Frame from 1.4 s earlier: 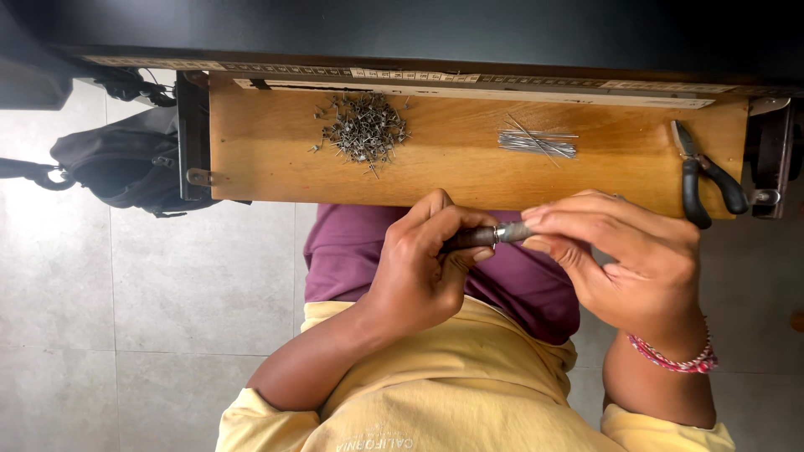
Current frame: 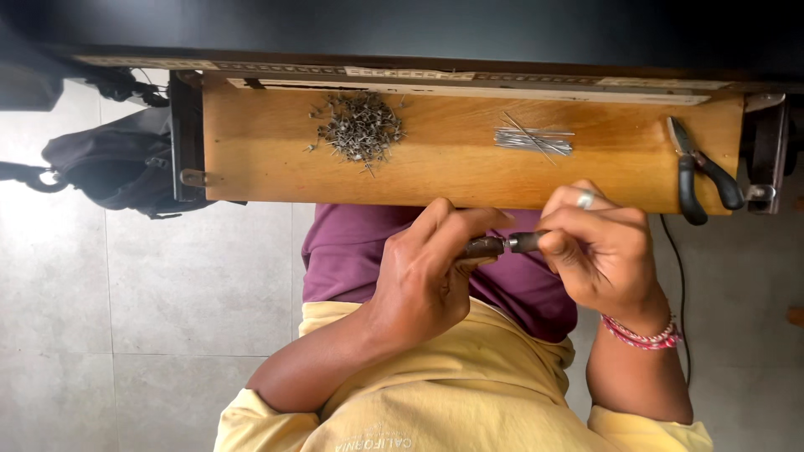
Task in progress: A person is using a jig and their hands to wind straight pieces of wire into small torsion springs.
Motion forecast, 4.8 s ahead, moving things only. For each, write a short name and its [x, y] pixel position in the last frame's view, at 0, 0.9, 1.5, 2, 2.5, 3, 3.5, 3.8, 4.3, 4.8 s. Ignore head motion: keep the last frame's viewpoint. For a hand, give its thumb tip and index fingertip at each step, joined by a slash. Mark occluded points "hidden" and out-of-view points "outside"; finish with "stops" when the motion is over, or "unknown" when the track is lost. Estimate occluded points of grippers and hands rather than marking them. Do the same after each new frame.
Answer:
brown-handled jig with metal pin: [482, 247] [326, 183] [436, 209] [464, 212] [456, 211] [461, 212] [457, 215] [461, 237] stops
dark cylindrical winding tool: [528, 241] hidden hidden hidden hidden hidden hidden hidden [551, 230] [511, 231]
thin wire piece: hidden hidden hidden hidden hidden hidden hidden [498, 234] [504, 265] [489, 238]
left hand: [448, 247]/[486, 229] [332, 179]/[322, 182] [452, 214]/[434, 203] [478, 223]/[469, 194] [471, 220]/[465, 191] [476, 222]/[470, 191] [470, 223]/[463, 192] [474, 246]/[484, 221] [481, 257]/[485, 238] [487, 252]/[488, 235]
right hand: [525, 240]/[526, 228] [538, 141]/[543, 130] [546, 127]/[548, 133] [555, 140]/[551, 140] [562, 122]/[555, 124] [540, 142]/[541, 124] [547, 144]/[545, 150] [520, 237]/[522, 235] [540, 242]/[530, 216] [524, 236]/[538, 228]

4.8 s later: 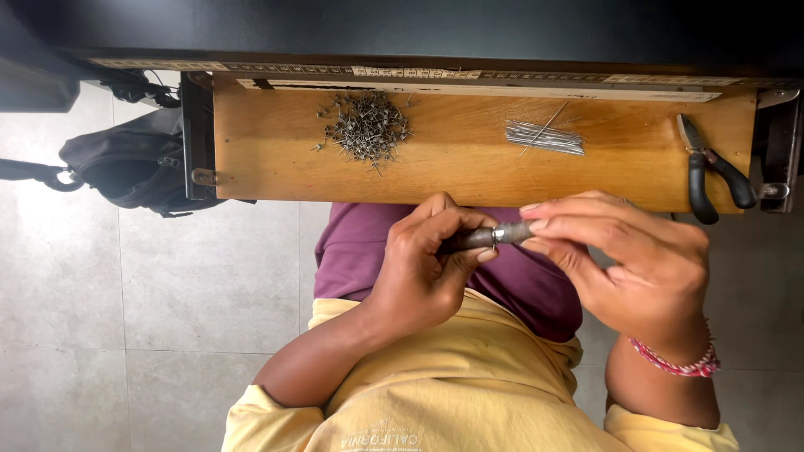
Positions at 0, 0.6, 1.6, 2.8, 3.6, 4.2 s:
brown-handled jig with metal pin: [470, 237] [486, 241] [486, 244] [463, 212] [488, 246] [470, 243]
dark cylindrical winding tool: [516, 231] [527, 234] [528, 238] hidden hidden [552, 235]
thin wire piece: [495, 237] [511, 271] [504, 241] hidden hidden hidden
thin wire piece: hidden hidden hidden hidden [518, 244] [515, 276]
left hand: [493, 251]/[494, 235] [459, 241]/[507, 216] [454, 243]/[503, 223] [472, 223]/[459, 202] [483, 245]/[505, 242] [494, 259]/[500, 245]
right hand: [530, 236]/[543, 227] [518, 259]/[532, 215] [515, 256]/[530, 220] [563, 149]/[563, 156] [546, 249]/[536, 250] [558, 246]/[569, 238]

